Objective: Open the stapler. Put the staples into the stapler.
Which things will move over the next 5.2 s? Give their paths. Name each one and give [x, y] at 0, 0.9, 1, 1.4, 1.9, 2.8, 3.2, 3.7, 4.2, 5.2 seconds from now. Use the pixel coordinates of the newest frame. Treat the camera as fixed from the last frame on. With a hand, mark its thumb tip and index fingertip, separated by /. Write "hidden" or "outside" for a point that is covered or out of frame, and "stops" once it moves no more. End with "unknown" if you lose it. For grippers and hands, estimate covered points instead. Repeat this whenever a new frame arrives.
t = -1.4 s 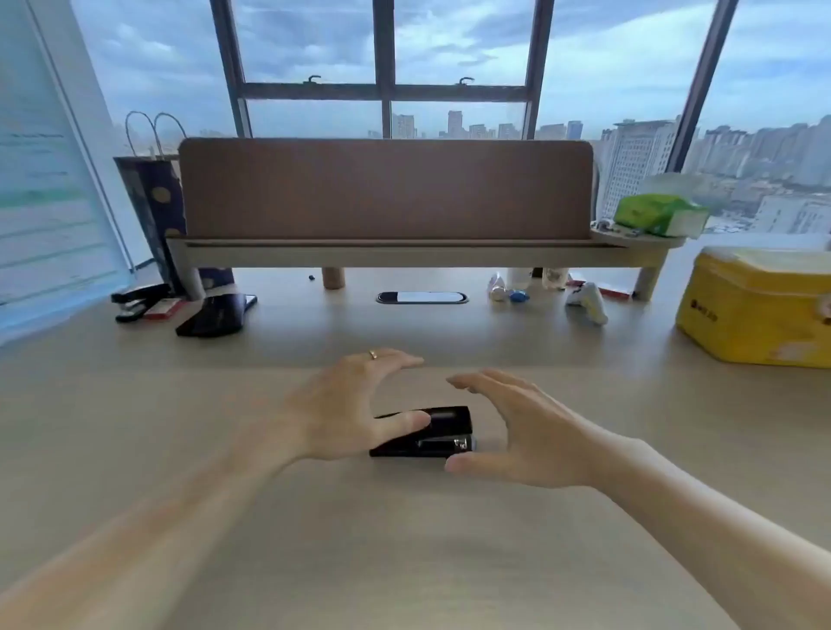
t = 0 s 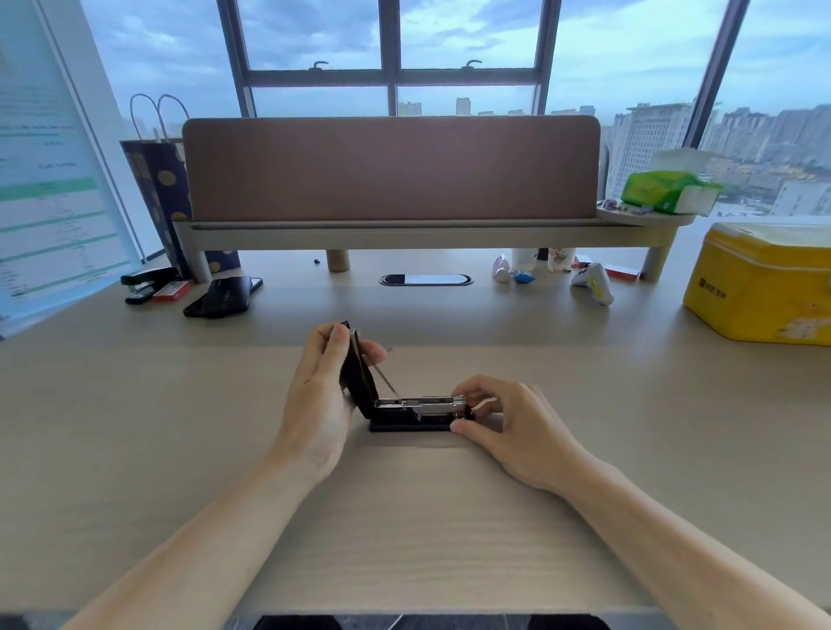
silver strip of staples: hidden [377, 352] [377, 352] [377, 352] [387, 349] [422, 354] [430, 355] [435, 367] [440, 397] [441, 401]
left hand: [341, 332]/[356, 346] [365, 402]/[370, 396] [362, 405]/[369, 401] [370, 396]/[372, 385] [383, 351]/[379, 340] [426, 358]/[421, 345] [413, 356]/[415, 355] [424, 374]/[420, 365] [430, 402]/[434, 395] [427, 416]/[422, 404]
right hand: [455, 422]/[453, 403] [455, 426]/[453, 408] [456, 426]/[454, 408] [451, 429]/[450, 402] [472, 379]/[457, 391] [427, 354]/[432, 354] [442, 341]/[437, 359] [445, 370]/[448, 364] [455, 399]/[455, 385] [461, 420]/[467, 398]

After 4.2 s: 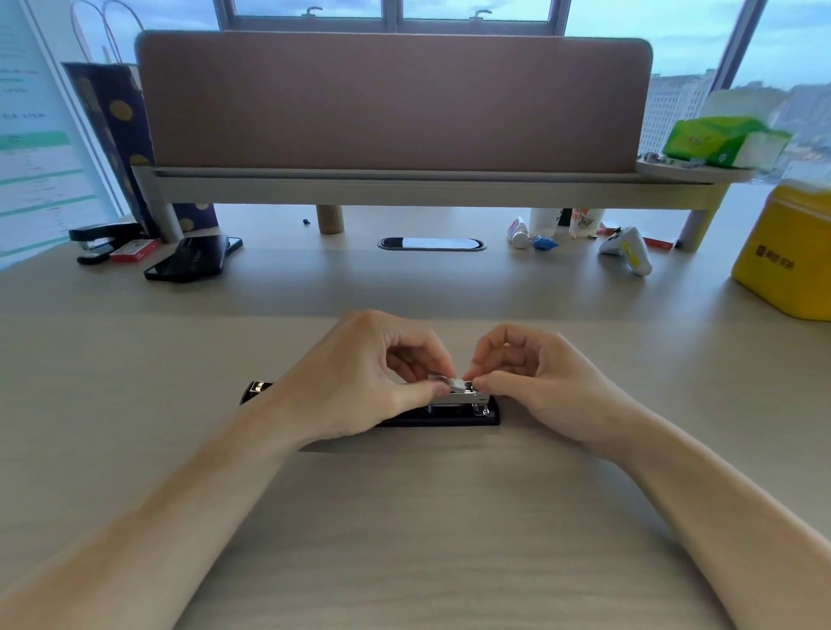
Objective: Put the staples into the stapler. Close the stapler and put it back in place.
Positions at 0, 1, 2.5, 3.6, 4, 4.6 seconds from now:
black stapler: [426, 410] [442, 404] [456, 391] [440, 392] [419, 340] [377, 251]
left hand: [445, 391]/[450, 382] [441, 409]/[435, 394] [476, 329]/[431, 377] [418, 413]/[399, 374] [398, 365]/[375, 337] [366, 267]/[354, 254]
right hand: [476, 386]/[476, 369] [483, 414]/[493, 386] [472, 410]/[482, 357] [478, 443]/[477, 357] [464, 422]/[467, 341] [426, 346]/[432, 296]

